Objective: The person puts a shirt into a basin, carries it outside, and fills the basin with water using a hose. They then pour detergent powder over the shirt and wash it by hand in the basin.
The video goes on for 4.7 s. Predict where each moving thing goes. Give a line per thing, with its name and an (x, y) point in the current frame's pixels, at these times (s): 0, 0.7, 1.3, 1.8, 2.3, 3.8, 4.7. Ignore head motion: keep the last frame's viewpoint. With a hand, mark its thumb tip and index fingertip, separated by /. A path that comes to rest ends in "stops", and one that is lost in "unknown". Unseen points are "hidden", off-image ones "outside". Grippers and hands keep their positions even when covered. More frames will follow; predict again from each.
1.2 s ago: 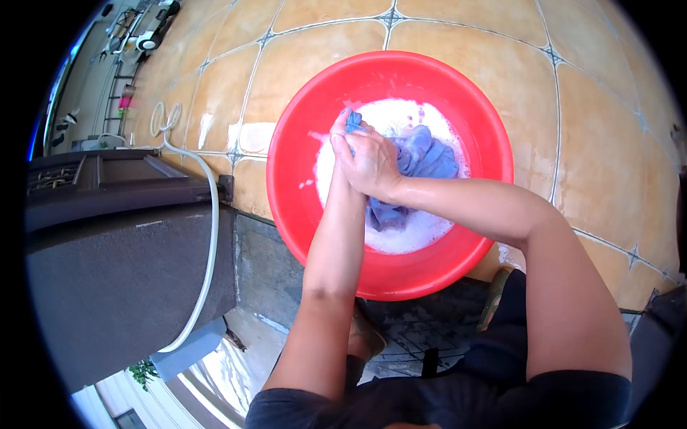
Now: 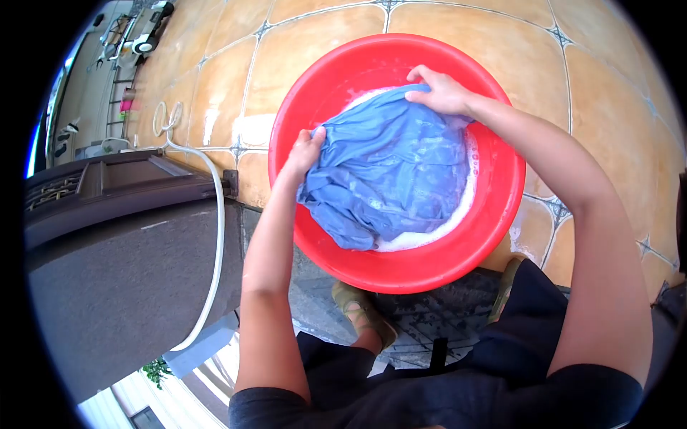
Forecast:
blue shirt: (389, 169) (390, 174) (410, 183) (399, 167) (399, 173) (392, 174) (393, 183)
left hand: (322, 128)/(316, 137) (318, 139)/(335, 128) (338, 116)/(361, 108) (334, 119)/(360, 121) (358, 151)/(328, 154) (323, 152)/(348, 151) (321, 145)/(344, 139)
right hand: (409, 94)/(411, 78) (370, 129)/(376, 113) (341, 117)/(355, 118) (385, 86)/(401, 88) (391, 148)/(382, 110) (371, 115)/(378, 105) (381, 158)/(386, 131)

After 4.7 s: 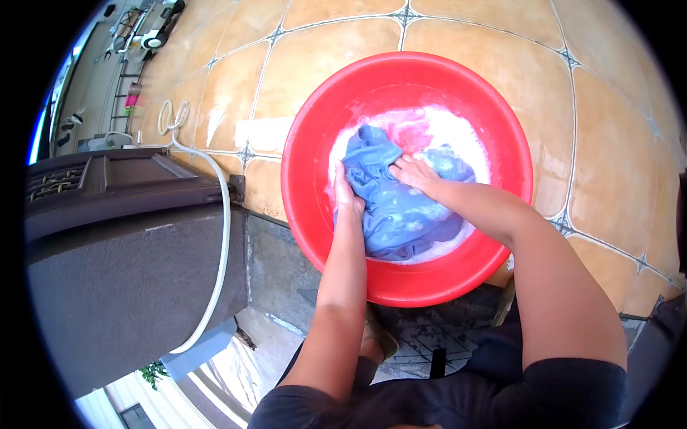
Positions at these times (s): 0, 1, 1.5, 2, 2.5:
blue shirt: (403, 199) (403, 189) (388, 185) (246, 185) (404, 181)
left hand: (335, 158)/(357, 153) (340, 127)/(357, 125) (294, 202)/(276, 162) (97, 257)/(115, 194) (337, 141)/(322, 140)
right hand: (392, 174)/(397, 148) (388, 129)/(407, 115) (416, 114)/(403, 105) unknown

